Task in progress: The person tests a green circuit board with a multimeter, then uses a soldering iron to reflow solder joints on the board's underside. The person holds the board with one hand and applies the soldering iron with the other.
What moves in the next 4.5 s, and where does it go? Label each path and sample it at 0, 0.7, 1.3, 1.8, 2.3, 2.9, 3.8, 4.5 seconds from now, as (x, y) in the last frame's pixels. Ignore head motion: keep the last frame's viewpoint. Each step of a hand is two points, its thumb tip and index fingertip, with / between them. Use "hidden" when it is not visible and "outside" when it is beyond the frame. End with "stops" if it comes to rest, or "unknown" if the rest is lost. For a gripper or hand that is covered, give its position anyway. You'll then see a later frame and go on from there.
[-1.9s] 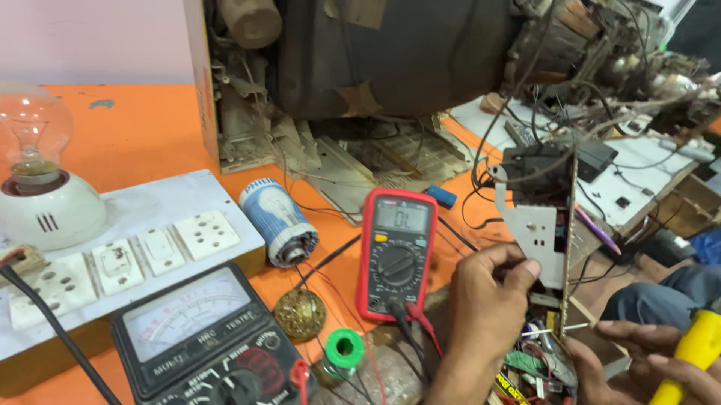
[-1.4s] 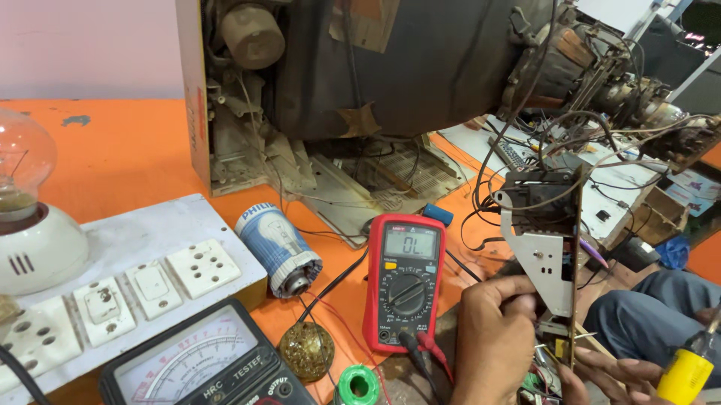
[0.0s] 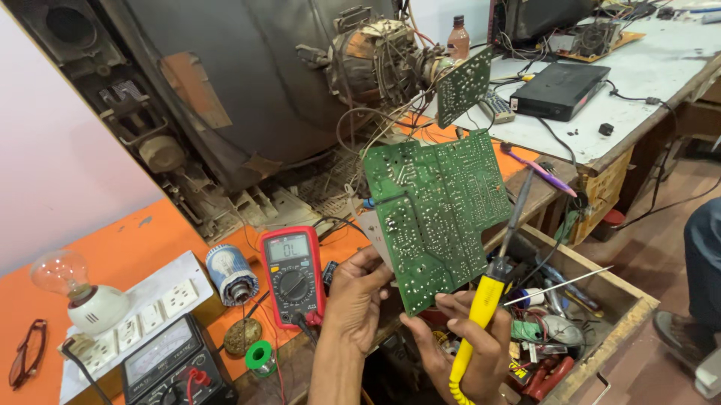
yellow soldering iron: (489, 292) (483, 292) (478, 291) (471, 290) (469, 289) (460, 289) stops
piece of solder wire: (558, 285) (551, 279) (547, 278) (536, 286) (537, 288) (531, 289) (533, 287) (537, 286)
left hand: (393, 263)/(396, 247) (377, 255)/(382, 258) (377, 253)/(381, 250) (379, 255)/(382, 243) (376, 253)/(385, 251) (373, 253)/(387, 256) (373, 253)/(385, 249) (375, 252)/(384, 244)
right hand: (410, 315)/(456, 316) (406, 313)/(451, 313) (401, 313)/(447, 312) (397, 311)/(442, 315) (395, 312)/(439, 314) (388, 313)/(432, 315) stops

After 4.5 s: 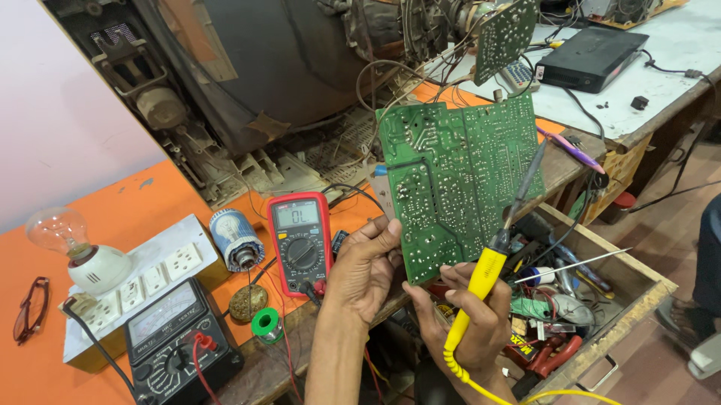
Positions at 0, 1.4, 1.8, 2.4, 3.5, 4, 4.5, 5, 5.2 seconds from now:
yellow soldering iron: (488, 267) (620, 167) (589, 131) (609, 248) (542, 272) (544, 271) (544, 271) (542, 269) (539, 273)
piece of solder wire: (575, 266) hidden hidden (543, 272) (610, 256) stops
right hand: (408, 286)/(458, 288) (558, 189)/(583, 193) (545, 145)/(573, 138) (688, 296)/(643, 245) (595, 278)/(556, 260) (596, 274)/(554, 258) (597, 274)/(554, 258) (594, 273)/(550, 259) (591, 277)/(552, 260)

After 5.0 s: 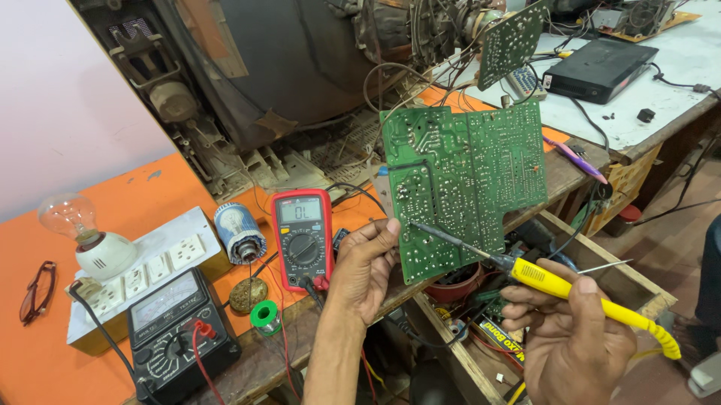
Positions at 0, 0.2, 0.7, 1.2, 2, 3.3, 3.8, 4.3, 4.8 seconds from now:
yellow soldering iron: (537, 276) (534, 279) (536, 278) (535, 276) (527, 289) (524, 288) (529, 271) (527, 273) (528, 261)
piece of solder wire: (605, 267) (603, 266) (603, 265) (603, 266) (592, 269) (588, 269) (599, 269) (606, 268) (559, 280)
right hand: (588, 281)/(546, 266) (584, 285)/(547, 267) (585, 285)/(547, 267) (587, 283)/(546, 266) (565, 296)/(542, 272) (561, 296)/(541, 275) (562, 273)/(541, 259) (549, 275)/(535, 259) (546, 263)/(537, 247)

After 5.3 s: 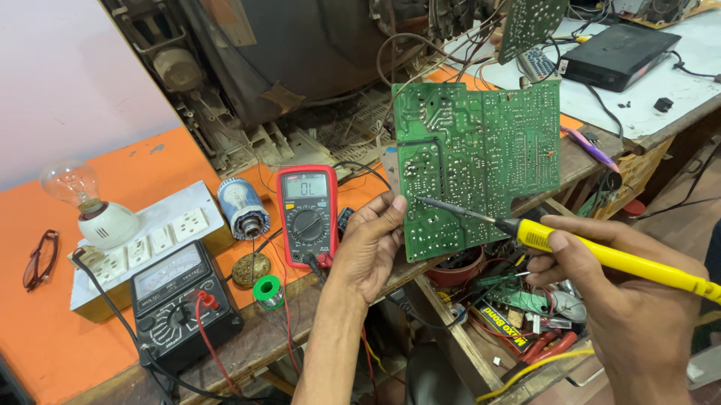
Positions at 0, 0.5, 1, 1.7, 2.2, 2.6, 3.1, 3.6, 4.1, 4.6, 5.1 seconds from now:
yellow soldering iron: (541, 237) (540, 243) (540, 246) (541, 245) (540, 245) (539, 245) (539, 245) (538, 245) (534, 250) stops
piece of solder wire: (523, 273) (521, 274) (521, 273) (522, 272) (522, 272) (521, 272) (520, 272) (519, 272) (567, 263) (623, 252) (622, 252)
right hand: (560, 236)/(553, 217) (557, 239)/(552, 225) (561, 244)/(554, 228) (569, 241)/(557, 231) (566, 242)/(555, 232) (565, 242)/(554, 232) (566, 242)/(556, 230) (566, 242)/(557, 229) (557, 248)/(549, 237) stops

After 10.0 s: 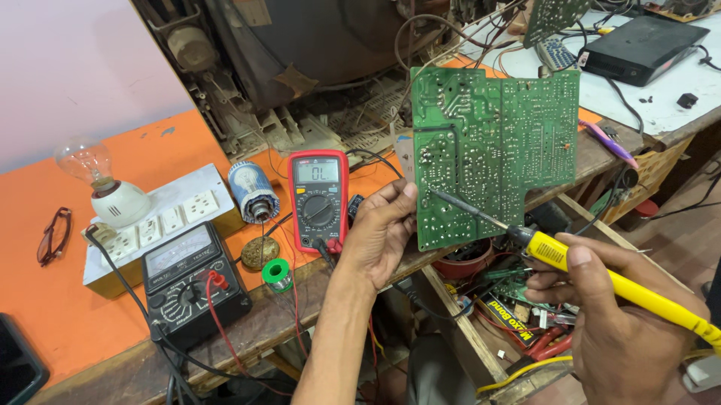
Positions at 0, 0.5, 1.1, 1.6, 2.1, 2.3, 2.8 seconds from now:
yellow soldering iron: (549, 251) (554, 255) (581, 269) (620, 289) (652, 302) (662, 304) (709, 299)
piece of solder wire: (641, 251) (643, 251) (632, 255) (612, 263) (597, 264) stops
left hand: (411, 186)/(422, 183) (413, 210)/(422, 187) (421, 203)/(427, 186) (420, 205)/(426, 187) (421, 203)/(425, 189) (417, 198)/(418, 179) (436, 218)/(433, 209)
right hand: (579, 247)/(566, 239) (587, 251)/(573, 242) (621, 268)/(602, 260) (665, 292)/(641, 277) (700, 306)/(675, 289) (711, 309)/(681, 292) outside/(717, 299)

